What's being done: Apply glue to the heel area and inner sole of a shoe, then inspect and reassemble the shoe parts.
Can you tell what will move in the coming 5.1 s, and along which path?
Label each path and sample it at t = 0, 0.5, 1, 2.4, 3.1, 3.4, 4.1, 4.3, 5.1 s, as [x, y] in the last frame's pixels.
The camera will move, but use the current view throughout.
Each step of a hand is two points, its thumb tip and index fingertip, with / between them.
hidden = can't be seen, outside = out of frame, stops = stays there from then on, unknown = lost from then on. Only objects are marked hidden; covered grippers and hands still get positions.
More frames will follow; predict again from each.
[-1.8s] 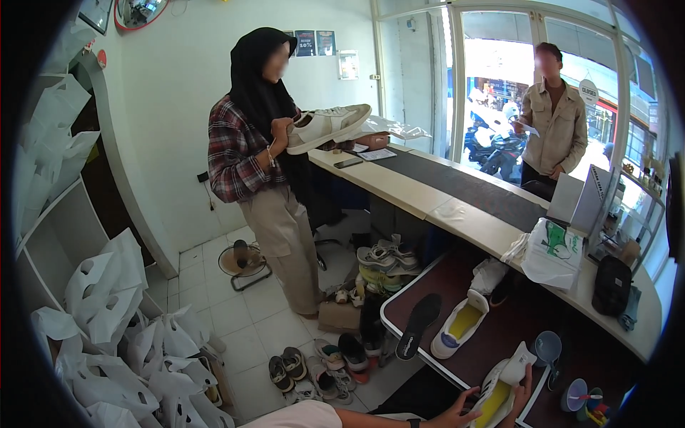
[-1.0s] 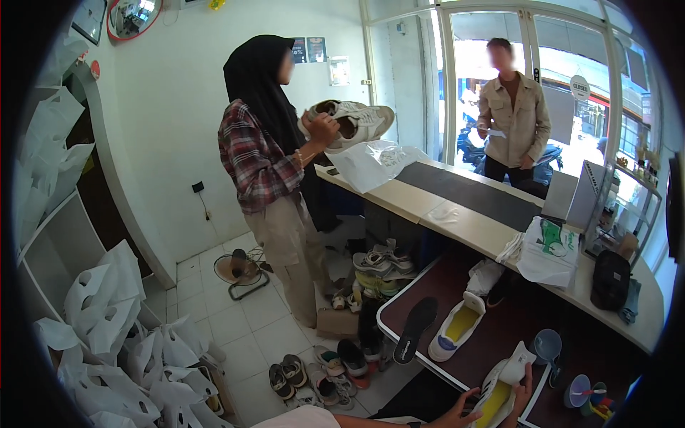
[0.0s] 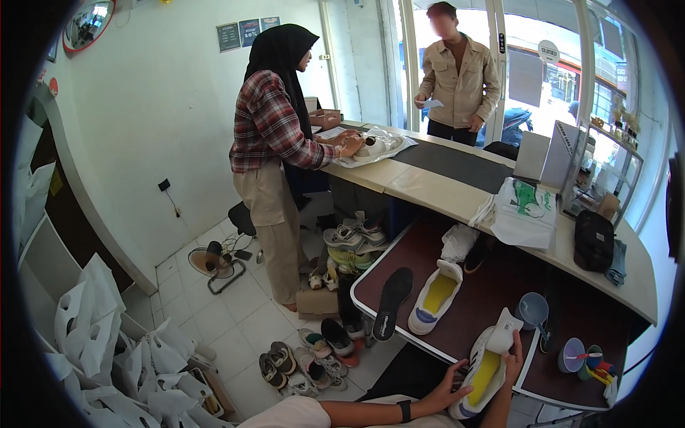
left hand: [470, 386]/[464, 362] [471, 386]/[465, 363] [407, 407]/[418, 383] [409, 400]/[420, 377] stops

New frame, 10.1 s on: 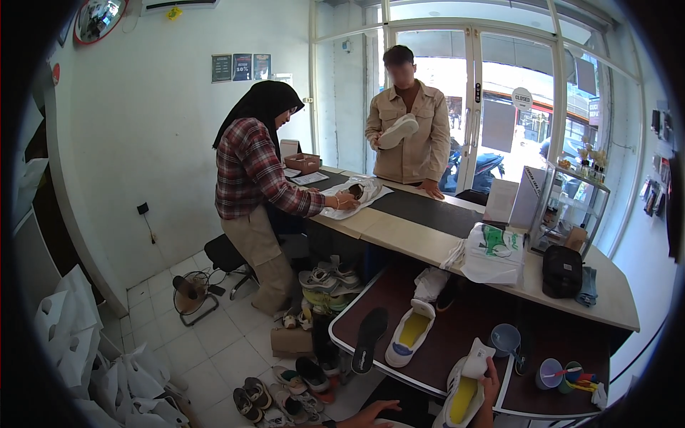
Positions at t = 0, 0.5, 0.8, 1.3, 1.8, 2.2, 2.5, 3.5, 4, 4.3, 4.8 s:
white striped sneaker with yellow inner sole: [466, 393] [465, 393] [464, 393] [460, 389] [445, 361] [442, 351] [436, 328] [422, 305] stops
cream sneaker with grey suede heel: [361, 194] [361, 194] [361, 194] [361, 194] [361, 194] [361, 194] [361, 194] [356, 195] [361, 186] [378, 189] [394, 237]
left hand: [389, 427]/[397, 401] [389, 427]/[396, 401] [389, 427]/[397, 401] [391, 427]/[398, 402] outside/[397, 420] [363, 290]/[366, 282] [343, 242]/[343, 241] [338, 200]/[339, 191] [350, 186]/[347, 179] [370, 195]/[362, 191] [396, 260]/[394, 258]
right hand: [480, 380]/[487, 357] [480, 381]/[487, 358] [480, 381]/[487, 358] [478, 375]/[487, 351] [462, 347]/[465, 325] [465, 353]/[470, 331] [469, 341]/[476, 323] [429, 288]/[429, 253] [428, 288]/[429, 251] [411, 267]/[423, 226] [395, 306]/[417, 261]

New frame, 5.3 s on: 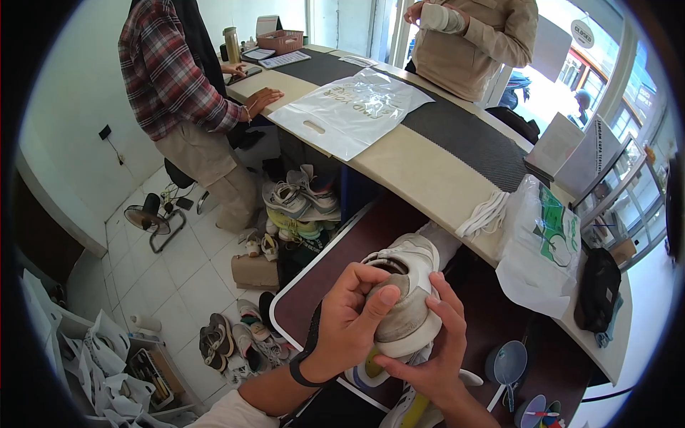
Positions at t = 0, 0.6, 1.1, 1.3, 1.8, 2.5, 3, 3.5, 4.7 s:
cream sneaker with grey suede heel: [404, 291] [403, 309] [396, 313] [397, 313] [410, 333] [410, 336] [413, 337] [419, 340] [405, 332]
right hand: [374, 361]/[432, 300] [390, 360]/[432, 315] [384, 360]/[431, 311] [384, 359]/[425, 322] [395, 343]/[430, 312] unknown

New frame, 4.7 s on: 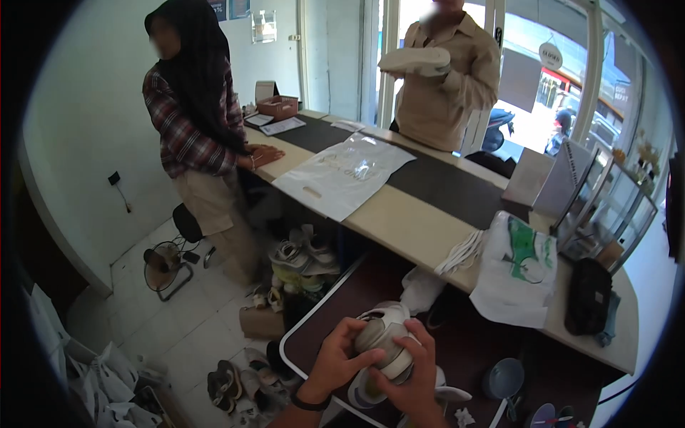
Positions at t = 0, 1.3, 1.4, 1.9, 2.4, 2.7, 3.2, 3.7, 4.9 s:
cream sneaker with grey suede heel: [383, 338] [375, 342] [375, 342] [378, 340] [389, 337] [398, 333] [396, 333] [396, 332] [365, 346]
left hand: [379, 355]/[368, 330] [364, 357]/[369, 331] [363, 358]/[370, 332] [372, 349]/[377, 333] [380, 361]/[381, 328] [384, 355]/[381, 324] [390, 355]/[388, 331] [347, 365]/[317, 310] [341, 341]/[337, 351]
right hand: [371, 373]/[396, 343] [361, 376]/[394, 345] [362, 377]/[393, 348] [368, 375]/[392, 357] [378, 369]/[405, 345] [387, 366]/[413, 351] [390, 363]/[419, 341] [388, 366]/[411, 353] [361, 404]/[428, 356]

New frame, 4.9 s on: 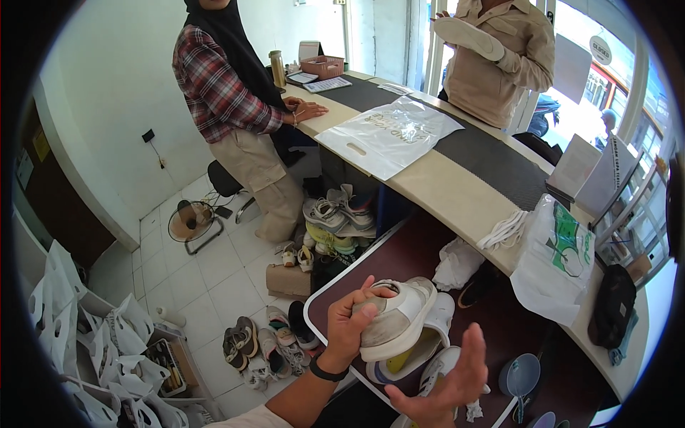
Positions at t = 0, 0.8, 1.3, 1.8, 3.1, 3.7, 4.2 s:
cream sneaker with grey suede heel: [397, 316] [397, 318] [396, 316] [382, 321] [370, 318] stops
left hand: [373, 307]/[367, 318] [378, 339]/[369, 344] [373, 338]/[361, 341] [362, 336]/[352, 343] [350, 338]/[344, 342] [344, 345]/[335, 345] [345, 348]/[340, 341]
right hand: [382, 380]/[462, 335] [371, 402]/[446, 342] [391, 408]/[492, 363] [396, 391]/[464, 336] [483, 405]/[539, 350] [479, 394]/[528, 347] [487, 422]/[553, 351]

